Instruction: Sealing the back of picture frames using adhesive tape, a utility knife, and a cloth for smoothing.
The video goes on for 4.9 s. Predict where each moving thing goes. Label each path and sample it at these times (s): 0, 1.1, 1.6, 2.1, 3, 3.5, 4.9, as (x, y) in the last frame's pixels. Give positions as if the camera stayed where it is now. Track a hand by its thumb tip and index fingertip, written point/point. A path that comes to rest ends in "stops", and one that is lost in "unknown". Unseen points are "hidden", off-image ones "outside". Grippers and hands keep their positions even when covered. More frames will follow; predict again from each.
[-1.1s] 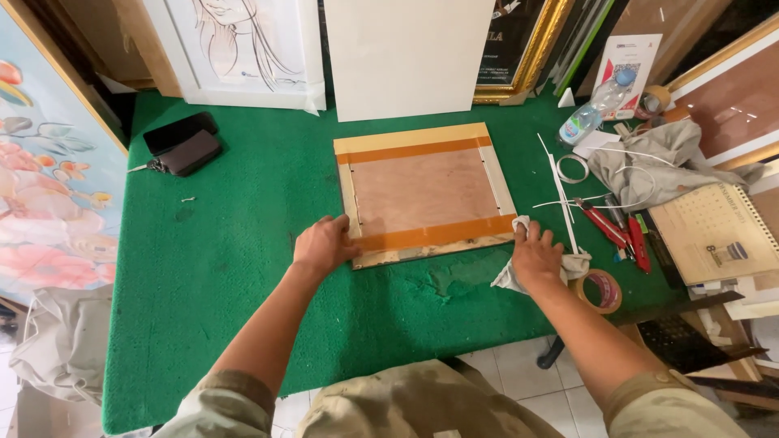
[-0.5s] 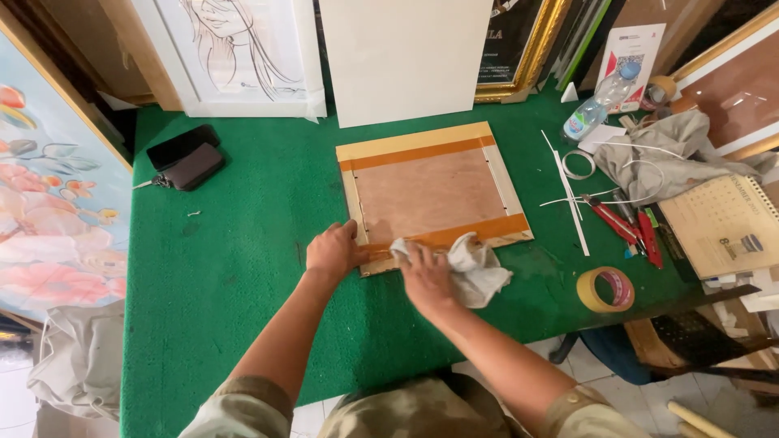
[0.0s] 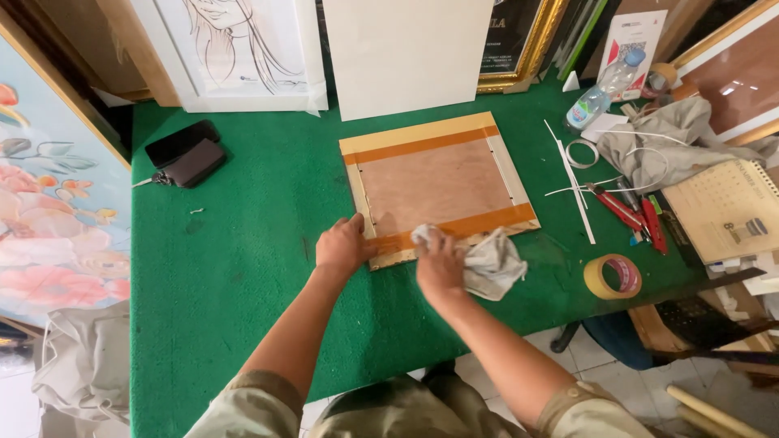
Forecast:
small off-white cloth: (487, 262) (460, 254) (456, 249) (446, 246) (442, 247) (473, 242) (469, 255)
left hand: (380, 249)/(358, 235) (375, 250)/(357, 227) (362, 258)/(349, 230) (360, 254)/(348, 228) (358, 249)/(347, 225) (361, 251)/(348, 226) (365, 249)/(347, 225)
right hand: (427, 254)/(417, 243) (395, 256)/(392, 257) (391, 246)/(379, 239) (382, 247)/(373, 248) (376, 251)/(369, 251) (438, 244)/(426, 239) (403, 252)/(396, 250)

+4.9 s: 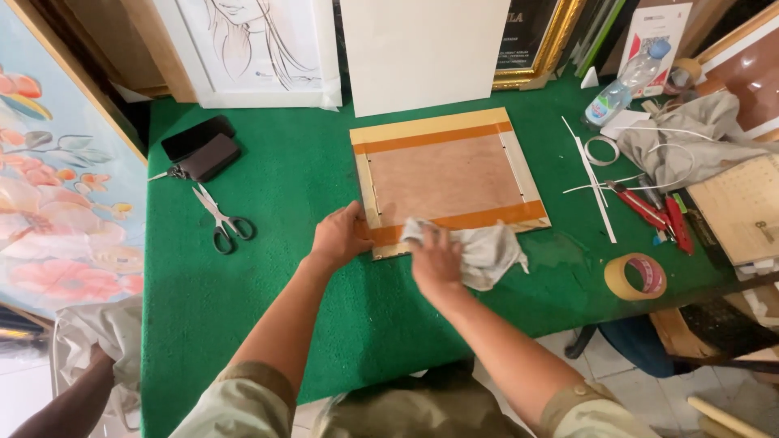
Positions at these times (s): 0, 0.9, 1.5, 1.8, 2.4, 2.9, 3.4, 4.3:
small off-white cloth: (483, 252) (569, 243) (590, 241) stops
red utility knife: (639, 206) (639, 206) (637, 170) (485, 209) (418, 221) (388, 246) (396, 264) (398, 211)
orange-brown tape roll: (359, 231) (366, 233) (366, 233) (366, 233) (344, 236) (330, 236) (333, 240) (308, 240)
left hand: (377, 246)/(359, 221) (405, 239)/(384, 202) (555, 258)/(520, 221) (423, 222)/(416, 197) (375, 227)/(365, 212) (379, 231)/(380, 230) (389, 229)/(376, 237) (318, 219)/(308, 209)
right hand: (415, 249)/(408, 247) (590, 190)/(587, 206) (627, 175)/(629, 184) (482, 209)/(473, 217) (412, 226)/(417, 235) (387, 254)/(397, 261) (398, 276)/(405, 287) (377, 234)/(408, 236)

